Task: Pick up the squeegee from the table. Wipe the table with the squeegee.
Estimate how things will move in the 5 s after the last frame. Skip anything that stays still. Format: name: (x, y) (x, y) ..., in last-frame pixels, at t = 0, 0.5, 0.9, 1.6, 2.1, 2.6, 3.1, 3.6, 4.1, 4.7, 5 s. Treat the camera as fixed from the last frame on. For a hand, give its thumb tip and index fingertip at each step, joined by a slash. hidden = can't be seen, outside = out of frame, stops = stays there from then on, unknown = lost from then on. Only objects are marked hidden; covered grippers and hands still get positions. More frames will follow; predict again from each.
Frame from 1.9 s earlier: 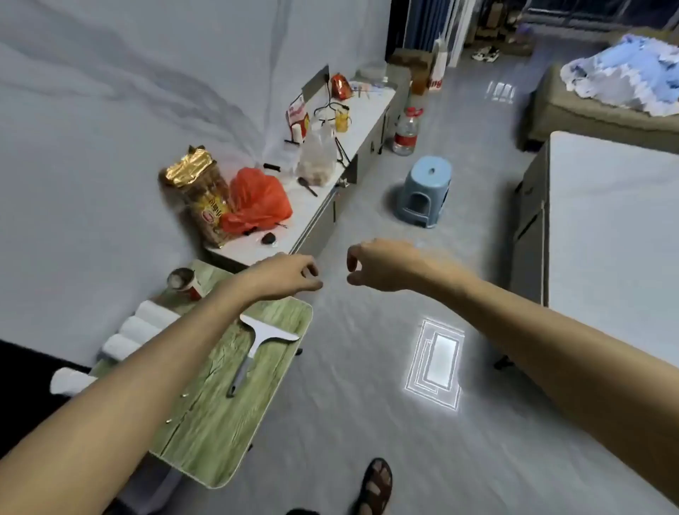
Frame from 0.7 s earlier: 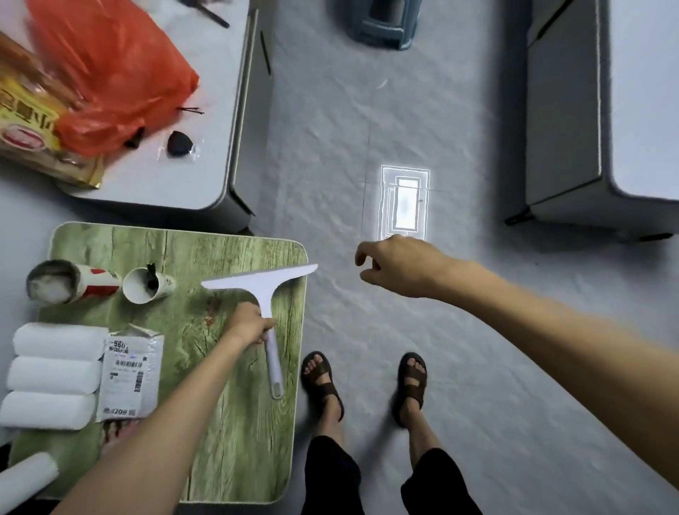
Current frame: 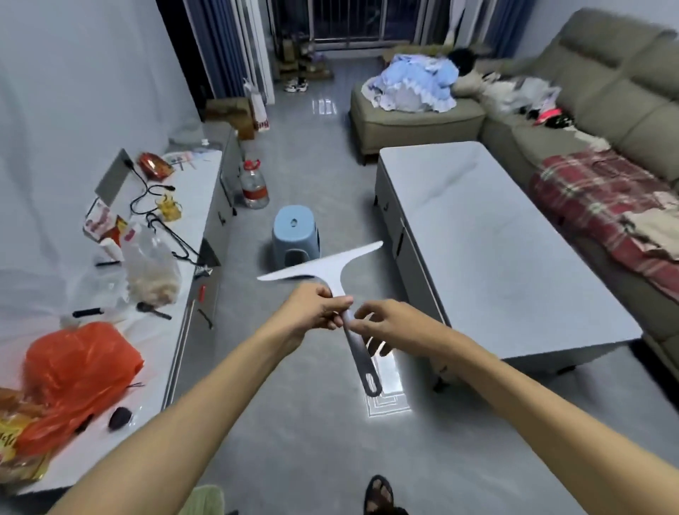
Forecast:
white squeegee: (336, 289) (426, 170) (459, 118) (486, 101) (474, 122) (483, 133) (471, 146) (489, 146) (465, 163) (475, 139) (454, 154)
left hand: (355, 298)/(345, 302) (421, 179)/(418, 184) (427, 125)/(427, 125) (444, 100)/(449, 99) (437, 111)/(439, 114) (432, 143)/(434, 143) (432, 148)/(431, 148) (431, 147)/(431, 145) (431, 152)/(429, 154) (429, 153)/(427, 153) (429, 147)/(427, 146)
right hand: (352, 319)/(359, 323) (440, 195)/(442, 203) (459, 130)/(466, 137) (489, 102)/(491, 106) (476, 114)/(472, 117) (478, 132)/(481, 134) (467, 144)/(472, 141) (483, 141)/(486, 143) (459, 152)/(467, 151) (468, 139)/(474, 141) (454, 149)/(458, 146)

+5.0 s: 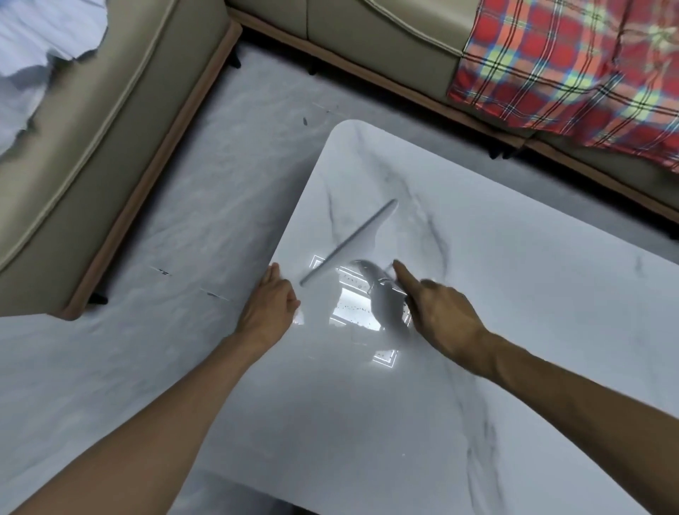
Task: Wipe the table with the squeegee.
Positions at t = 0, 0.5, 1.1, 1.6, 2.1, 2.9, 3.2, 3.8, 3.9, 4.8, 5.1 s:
white squeegee: (378, 258) (392, 194) (351, 341) (283, 328) (376, 389) (342, 437) (278, 481) (374, 448) (410, 444) (433, 477) (475, 493)
left hand: (292, 298)/(286, 304) (258, 322)/(249, 313) (246, 356)/(244, 349) (219, 392)/(221, 389) (227, 454)/(223, 449) (210, 472)/(201, 447) (198, 474)/(191, 450) (267, 483)/(267, 457) (275, 480)/(274, 455) (311, 475)/(308, 452) (332, 471)/(334, 449)
right hand: (417, 303)/(402, 264) (403, 234)/(408, 213) (410, 382)/(376, 340) (323, 361)/(303, 325) (429, 414)/(400, 381) (393, 449)/(364, 423) (321, 481)/(290, 466) (432, 458)/(402, 438) (464, 458)/(437, 434) (481, 481)/(460, 459) (527, 506)/(496, 467)

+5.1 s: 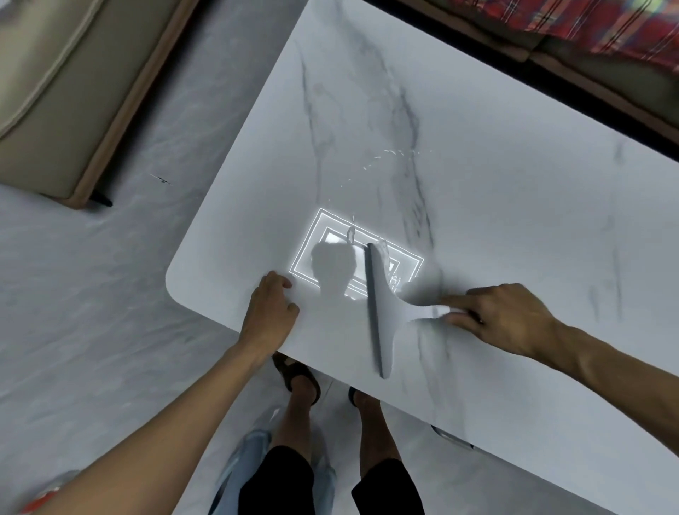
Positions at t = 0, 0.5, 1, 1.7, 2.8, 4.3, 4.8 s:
white squeegee: (408, 312) (352, 335) (471, 304) (431, 335) (430, 239) (503, 200) (433, 31)
left hand: (288, 304)/(291, 286) (280, 308)/(279, 297) (320, 301)/(321, 289) (299, 312)/(299, 301) (292, 261)/(297, 257) (340, 212)/(346, 202) (352, 216)/(350, 204)
right hand: (450, 312)/(433, 297) (385, 331)/(375, 320) (514, 302)/(492, 290) (465, 321)/(451, 313) (471, 242)/(452, 229) (548, 200)/(535, 205) (448, 48)/(443, 42)

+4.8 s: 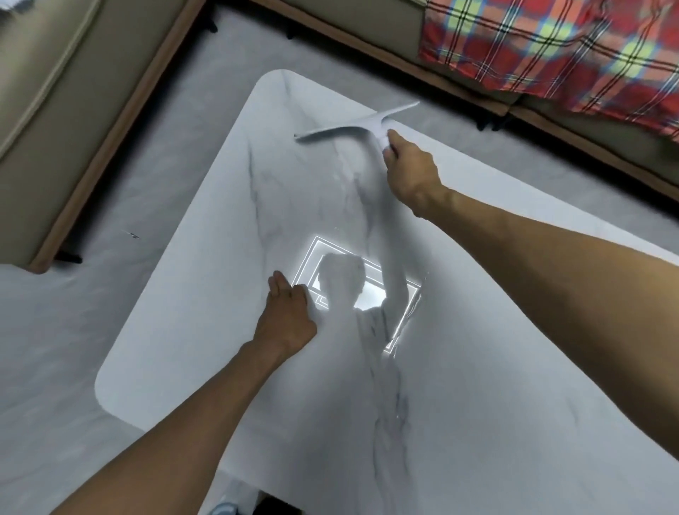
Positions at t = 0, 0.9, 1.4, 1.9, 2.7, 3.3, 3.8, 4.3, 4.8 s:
white squeegee: (377, 128) (486, 173) (555, 307) (582, 217) (441, 160) (610, 299) (564, 272) (583, 314) (452, 273)
left hand: (298, 316)/(298, 298) (337, 325)/(341, 309) (358, 327)/(354, 297) (365, 329)/(355, 302) (359, 326)/(354, 306) (365, 320)/(358, 301) (347, 358)/(345, 334) (327, 371)/(326, 349) (309, 376)/(310, 357)
right hand: (392, 148)/(391, 136) (501, 196)/(498, 184) (587, 352)/(575, 320) (575, 254)/(566, 246) (469, 189)/(461, 169) (647, 334)/(634, 307) (576, 312)/(579, 289) (593, 338)/(587, 315) (472, 310)/(468, 284)

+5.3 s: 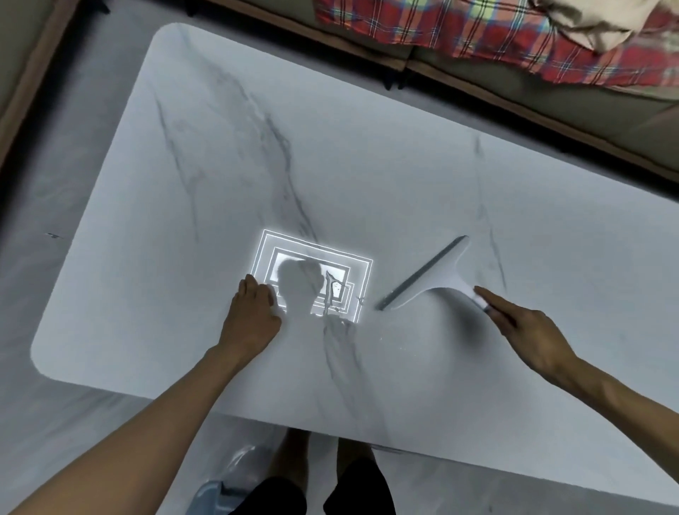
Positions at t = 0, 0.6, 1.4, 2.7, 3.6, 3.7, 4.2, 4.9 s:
white squeegee: (451, 280) (267, 371) (353, 326) (467, 335) (450, 391) (477, 387) (302, 432) (459, 413)
left hand: (268, 318)/(270, 308) (226, 336)/(227, 327) (223, 331)/(225, 327) (317, 373)/(314, 366) (326, 415)/(325, 404) (326, 413)/(324, 403) (258, 426)/(250, 417) (366, 435)/(369, 417)
right hand: (485, 303)/(473, 283) (307, 359)/(285, 346) (381, 339)/(359, 321) (507, 357)/(490, 335) (500, 398)/(478, 378) (527, 400)/(500, 378) (336, 423)/(316, 406) (503, 423)/(483, 402)

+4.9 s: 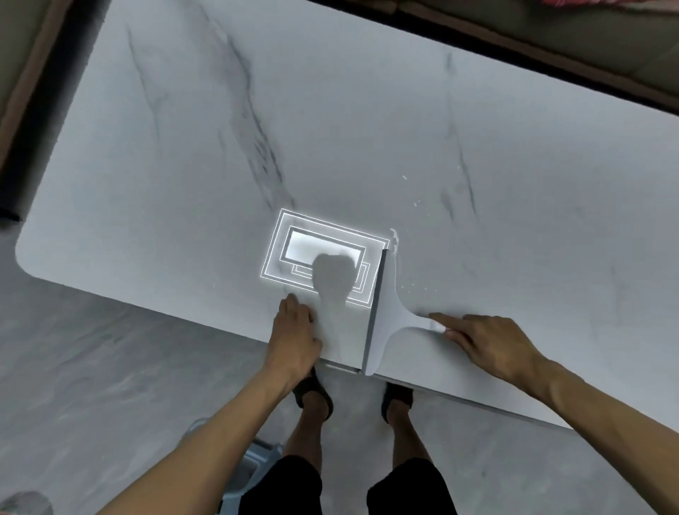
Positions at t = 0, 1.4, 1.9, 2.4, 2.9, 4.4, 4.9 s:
white squeegee: (404, 320) (505, 346) (472, 369) (498, 331) (542, 226) (540, 54) (557, 169)
left hand: (308, 337)/(312, 320) (390, 368)/(383, 352) (362, 352)/(363, 345) (379, 344)/(382, 349) (394, 276)/(392, 287) unknown
right hand: (448, 327)/(430, 310) (549, 341)/(521, 330) (504, 366)/(476, 352) (540, 328)/(514, 315) (584, 233)/(563, 221) (544, 75)/(537, 68) (592, 211)/(584, 178)

